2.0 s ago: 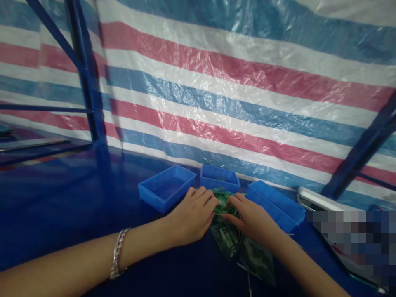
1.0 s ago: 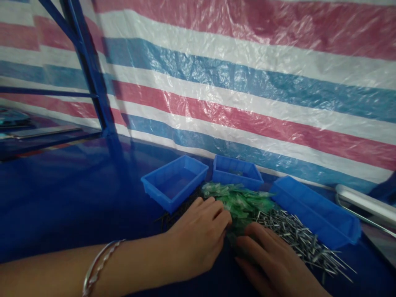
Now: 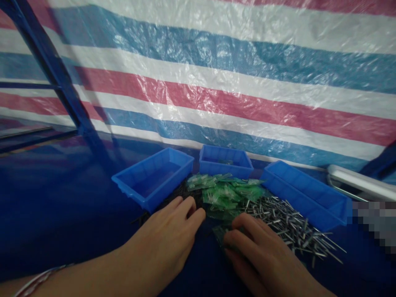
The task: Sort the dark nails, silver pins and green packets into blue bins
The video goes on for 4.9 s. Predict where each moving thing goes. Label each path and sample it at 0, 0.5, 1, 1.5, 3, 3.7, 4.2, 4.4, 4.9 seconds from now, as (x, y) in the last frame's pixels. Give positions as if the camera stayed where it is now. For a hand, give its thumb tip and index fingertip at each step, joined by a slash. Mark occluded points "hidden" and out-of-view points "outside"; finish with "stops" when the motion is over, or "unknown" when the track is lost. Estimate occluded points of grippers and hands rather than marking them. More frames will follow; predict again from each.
dark nail: hidden hidden hidden hidden (222, 255) (223, 270) (223, 270) hidden hidden
left hand: (185, 225)/(200, 227) (188, 229)/(203, 237) (189, 226)/(207, 236) (194, 218)/(210, 232) (222, 251)/(224, 254) (221, 269)/(221, 287) (224, 273)/(218, 285) (198, 258)/(225, 276) (195, 252)/(215, 278)
right hand: (232, 246)/(225, 252) (230, 246)/(226, 253) (232, 249)/(226, 254) (233, 249)/(226, 255) (232, 249)/(230, 261) (234, 264)/(233, 273) (232, 264)/(228, 269) (234, 257)/(231, 264) (234, 260)/(232, 270)

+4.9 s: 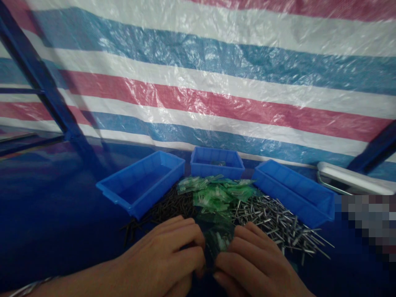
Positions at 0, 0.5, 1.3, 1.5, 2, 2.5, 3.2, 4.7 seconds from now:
left hand: (182, 258)/(202, 285) (188, 258)/(204, 284) (187, 258)/(209, 280) (185, 263)/(208, 285) (184, 260)/(205, 282) (193, 256)/(209, 264) (197, 258)/(211, 267) (187, 256)/(206, 271)
right hand: (219, 265)/(220, 275) (228, 258)/(225, 268) (223, 254)/(222, 265) (223, 255)/(219, 266) (219, 258)/(221, 275) (219, 258)/(220, 270) (219, 262)/(220, 271) (260, 210)/(256, 211)

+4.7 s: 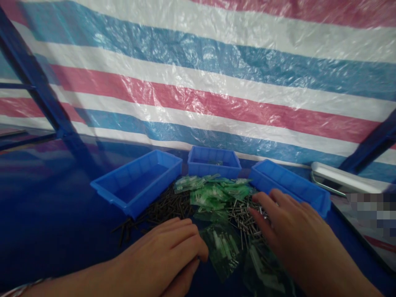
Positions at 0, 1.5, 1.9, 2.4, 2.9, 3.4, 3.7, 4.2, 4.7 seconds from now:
silver pin: hidden (222, 256) (217, 257) (208, 258) (210, 247) (211, 245) (211, 246) (212, 248) (212, 250)
left hand: (184, 254)/(203, 268) (202, 251)/(207, 255) (198, 249)/(208, 264) (190, 255)/(193, 267) (188, 241)/(197, 236) (188, 238)/(195, 235) (175, 249)/(186, 229) (177, 250)/(188, 232) (177, 253)/(193, 239)
right hand: (256, 208)/(252, 210) (226, 242)/(230, 259) (229, 255)/(229, 262) (218, 259)/(225, 268) (224, 246)/(223, 256) (228, 247)/(226, 257) (229, 249)/(228, 259) (230, 248)/(227, 258) (227, 247)/(224, 259)

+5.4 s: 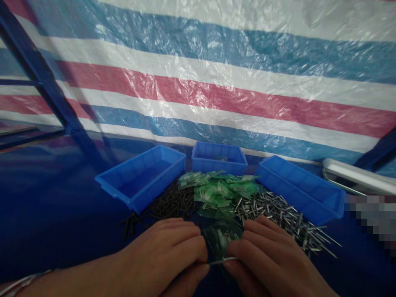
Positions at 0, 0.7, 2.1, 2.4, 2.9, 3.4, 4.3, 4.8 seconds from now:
silver pin: (220, 262) (220, 262) (213, 251) (213, 251) (211, 254) (213, 256) (190, 199) hidden
left hand: (202, 261)/(209, 275) (196, 263)/(206, 277) (185, 241)/(198, 256) (185, 247)/(195, 267) (185, 245)/(192, 272) (195, 251)/(192, 273) (183, 208)/(179, 224) (175, 199)/(172, 213)
right hand: (230, 252)/(227, 262) (233, 249)/(231, 263) (233, 247)/(228, 254) (229, 244)/(226, 256) (223, 251)/(225, 263) (222, 250)/(229, 266) (228, 244)/(227, 256) (227, 244)/(228, 259)

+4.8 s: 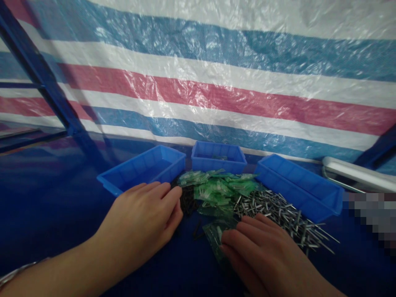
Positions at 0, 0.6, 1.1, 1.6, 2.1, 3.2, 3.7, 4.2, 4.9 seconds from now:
blue plastic bin: (142, 172) (142, 172) (142, 172) (147, 166) (157, 164) (160, 173) stops
left hand: (175, 197)/(172, 211) (152, 183)/(150, 191) (142, 178)/(133, 184) (158, 185)/(158, 185) (165, 181)/(165, 186) (191, 243)/(202, 261) (186, 247)/(203, 271) (187, 245)/(207, 270) (189, 254)/(216, 265)
right hand: (226, 241)/(226, 255) (227, 242)/(226, 256) (229, 244)/(228, 260) (225, 243)/(224, 256) (227, 239)/(226, 256) (220, 268)/(222, 249) (220, 259)/(220, 259) (214, 263)/(222, 266) (222, 271)/(225, 260)

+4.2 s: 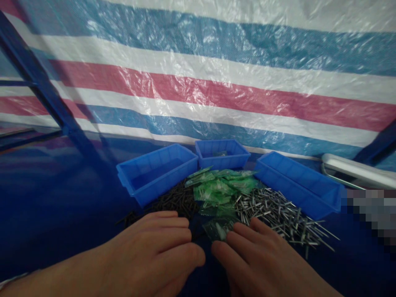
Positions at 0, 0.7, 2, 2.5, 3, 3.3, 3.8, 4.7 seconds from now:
green plastic packet: (218, 230) (218, 230) (226, 239) (223, 250) (221, 252) (233, 245) (241, 260) (232, 259)
left hand: (184, 246)/(205, 272) (186, 256)/(214, 266) (206, 250)/(219, 258) (209, 245)/(223, 251) (208, 245)/(224, 263) (214, 240)/(220, 245) (214, 252)/(237, 262) (215, 266)/(233, 265)
right hand: (213, 263)/(221, 266) (221, 271)/(224, 260) (227, 259)/(225, 273) (250, 260)/(239, 280) (233, 244)/(232, 255) (241, 238)/(243, 263) (232, 247)/(236, 257) (231, 248)/(231, 274)

